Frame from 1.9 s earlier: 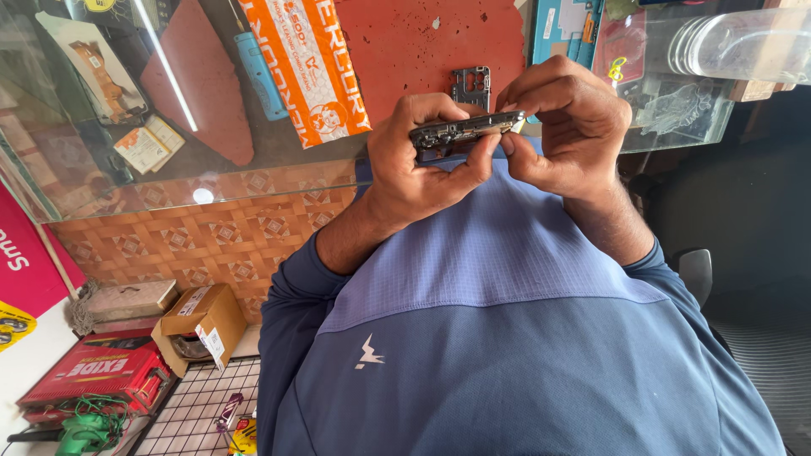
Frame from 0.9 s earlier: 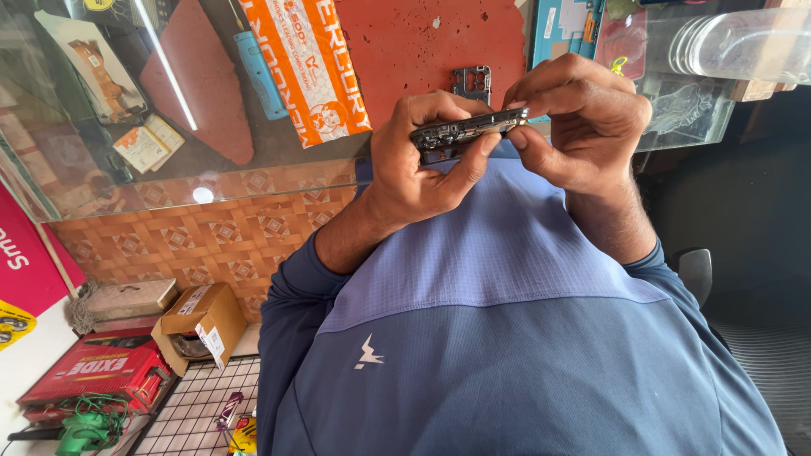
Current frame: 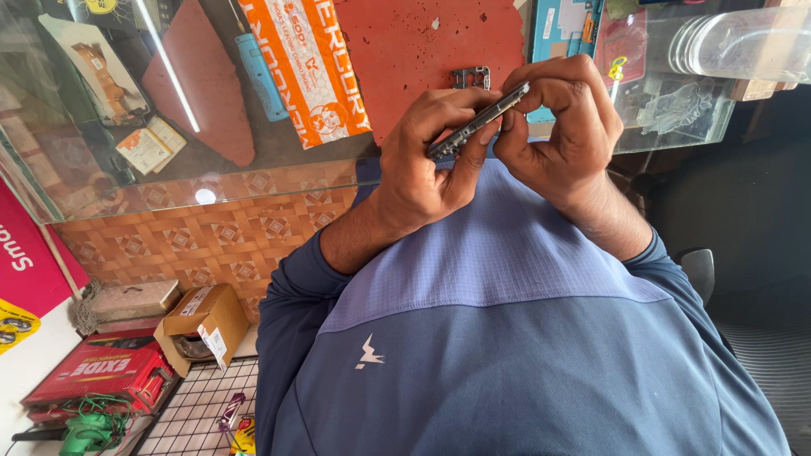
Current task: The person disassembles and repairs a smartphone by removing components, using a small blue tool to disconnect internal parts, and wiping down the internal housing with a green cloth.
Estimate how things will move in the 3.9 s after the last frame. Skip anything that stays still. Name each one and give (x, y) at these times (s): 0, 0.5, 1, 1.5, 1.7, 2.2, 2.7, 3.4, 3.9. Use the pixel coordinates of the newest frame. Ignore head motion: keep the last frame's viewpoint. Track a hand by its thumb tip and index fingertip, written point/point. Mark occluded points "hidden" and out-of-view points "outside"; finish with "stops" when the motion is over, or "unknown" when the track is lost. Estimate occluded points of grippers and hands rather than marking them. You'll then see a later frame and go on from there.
opened black smartphone: (479, 122) (482, 121) (480, 124) (481, 124) (484, 126) (484, 141) (485, 130) (448, 108) (431, 95)
left hand: (496, 126)/(464, 109) (498, 127)/(466, 107) (499, 128)/(468, 111) (499, 128)/(468, 109) (500, 132)/(469, 112) (502, 139)/(472, 124) (499, 135)/(468, 113) (483, 97)/(448, 74) (451, 65)/(425, 43)
right hand: (508, 98)/(529, 97) (501, 101)/(528, 99) (505, 103)/(529, 98) (505, 103)/(532, 98) (505, 106)/(535, 101) (513, 118)/(519, 97) (514, 113)/(521, 94) (498, 103)/(502, 84) (500, 137)/(490, 103)

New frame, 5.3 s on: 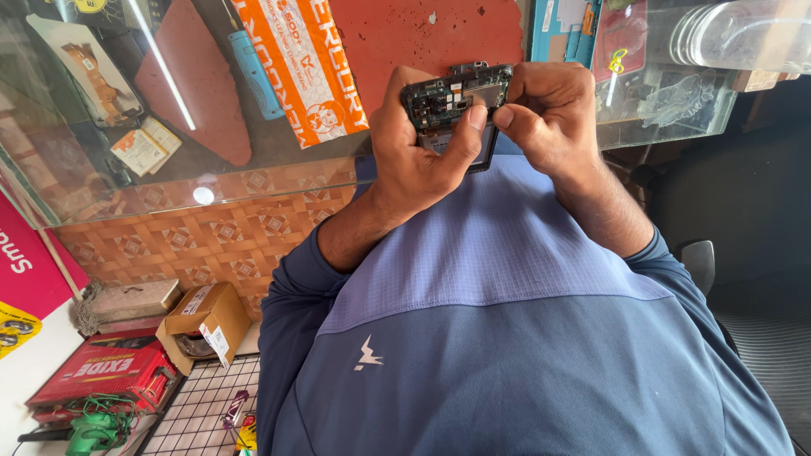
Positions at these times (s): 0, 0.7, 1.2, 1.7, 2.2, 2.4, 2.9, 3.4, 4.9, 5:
opened black smartphone: (457, 111) (478, 127) (414, 74) (365, 72) (387, 64) (386, 68) (445, 87) (468, 78) (407, 65) (402, 78)
black motherboard cover plate: (468, 68) (468, 68) (468, 68) (468, 68) (468, 68) (457, 97) (487, 74) stops
left hand: (479, 110)/(448, 99) (501, 125)/(467, 116) (394, 37)/(392, 21) (324, 62)/(317, 30) (308, 71)/(346, 26) (355, 67)/(348, 25) (425, 86)/(417, 36) (447, 98)/(434, 39) (333, 57)/(352, 11) (340, 75)/(346, 5)
right hand: (498, 110)/(518, 118) (503, 116)/(512, 113) (610, 10)/(606, 5) (533, 72)/(546, 58) (443, 128)/(479, 43) (459, 121)/(469, 51) (459, 90)/(477, 6) (452, 87)/(477, 29) (452, 115)/(424, 80) (440, 125)/(420, 88)

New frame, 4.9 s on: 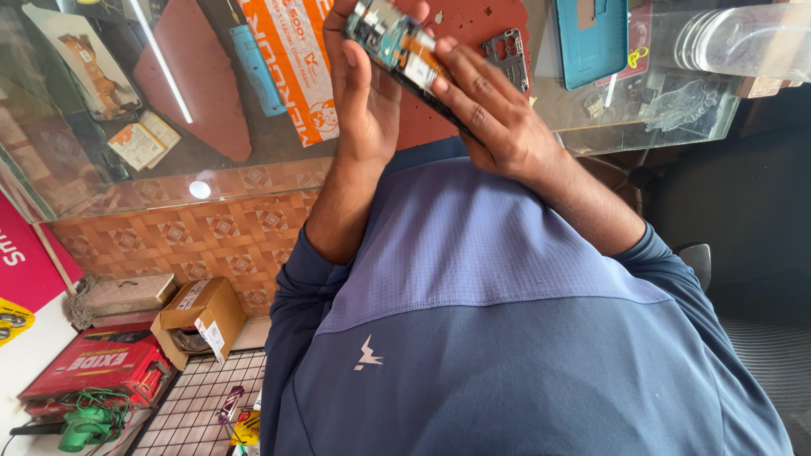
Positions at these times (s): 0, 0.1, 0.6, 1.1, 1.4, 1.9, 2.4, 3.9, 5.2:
opened black smartphone: (418, 63) (413, 76) (417, 90) (407, 56) (424, 54) (435, 48) (443, 52) (460, 68) (460, 68)
teal phone back cover: (592, 38) (592, 38) (592, 38) (592, 38) (592, 38) (592, 38) (588, 33) (445, 13) hidden
left hand: (343, 53)/(363, 7) (350, 72)/(358, 0) (384, 97)/(370, 60) (408, 126)/(380, 30) (405, 91)/(403, 29) (420, 103)/(409, 34) (425, 104)/(421, 40) outside (453, 114)/(457, 27)
right hand: (460, 115)/(435, 79) (448, 125)/(431, 87) (447, 145)/(452, 73) (452, 56)/(422, 38) (477, 57)/(448, 27) (537, 31)/outside (568, 55)/outside (534, 11)/(536, 1) unknown

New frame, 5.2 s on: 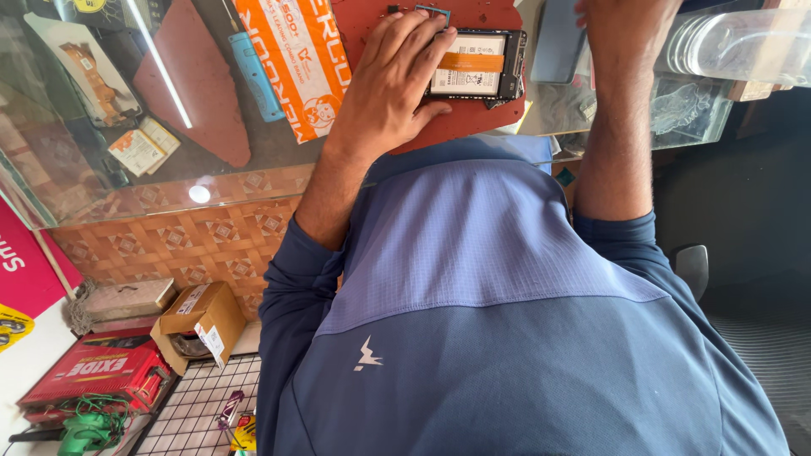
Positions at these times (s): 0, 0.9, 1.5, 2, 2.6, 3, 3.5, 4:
opened black smartphone: (457, 65) (441, 87) (467, 87) (463, 78) (463, 76) (462, 77) (465, 78) (469, 81)
black motherboard cover plate: (504, 96) (587, 22) (501, 28) (414, 91) (411, 87) (411, 87) (415, 88) (419, 89)
left hand: (448, 113)/(450, 26) (439, 123)/(416, 75) (457, 126)/(441, 67) (428, 136)/(404, 59) (415, 127)/(405, 75) (415, 121)/(404, 79) (414, 122)/(405, 80) (421, 128)/(400, 69)

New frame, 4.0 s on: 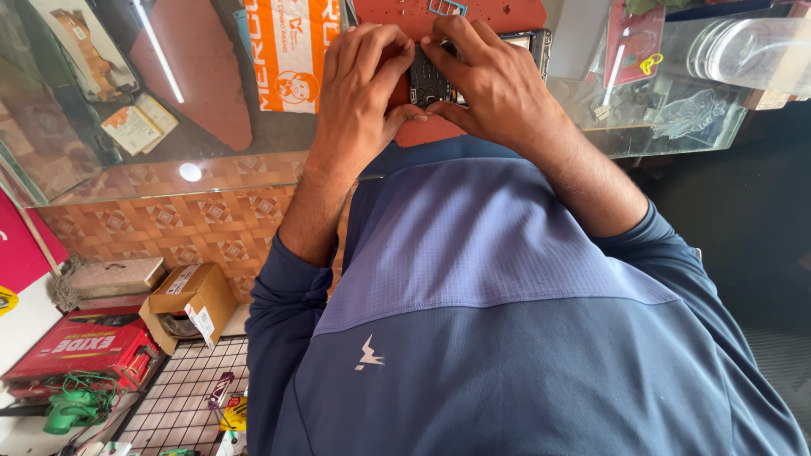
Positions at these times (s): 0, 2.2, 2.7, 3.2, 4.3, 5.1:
opened black smartphone: (480, 70) (472, 67) (465, 68) (461, 71) stops
black motherboard cover plate: (430, 76) (408, 74) stops
small blue screwdriver: hidden hidden hidden outside (556, 18) (473, 112)
left hand: (428, 117)/(409, 53) (445, 116)/(430, 47) (443, 118)/(426, 49) (435, 94)/(418, 41) outside (426, 109)/(392, 87)

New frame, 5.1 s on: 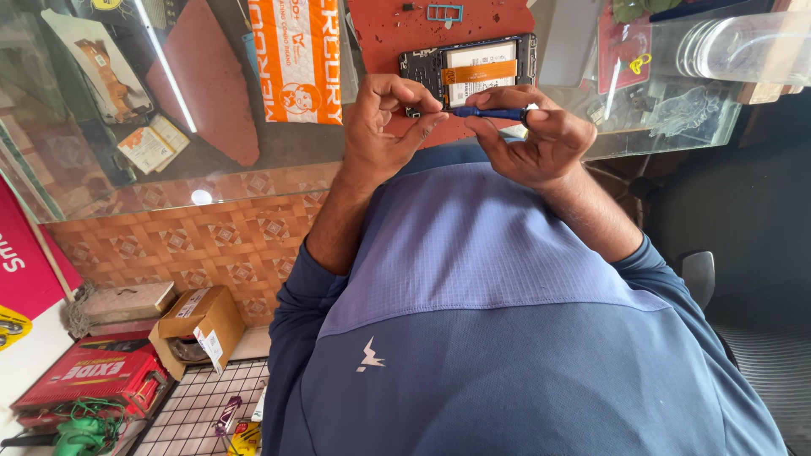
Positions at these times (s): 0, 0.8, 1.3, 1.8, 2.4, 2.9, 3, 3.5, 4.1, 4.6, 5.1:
small blue screwdriver: (488, 113) (463, 101) (457, 100) (459, 105) (450, 112) (449, 115) (446, 119) stops
left hand: (439, 113)/(407, 93) (446, 108)/(427, 85) (418, 107)/(427, 85) (432, 112)/(424, 74) (441, 110)/(413, 59) (438, 109)/(408, 55) (438, 108)/(406, 55) (442, 119)/(406, 54) (397, 21)/(388, 19) (404, 67)/(393, 67) (399, 72)/(380, 58)
right hand: (468, 120)/(535, 107) (456, 110)/(468, 90) (458, 109)/(471, 94) (445, 113)/(460, 102) (439, 124)/(460, 120) (437, 121)/(461, 125) (441, 127)/(456, 128) (424, 121)/(462, 130) (430, 121)/(456, 120) (425, 123)/(454, 121) (432, 133)/(461, 122)

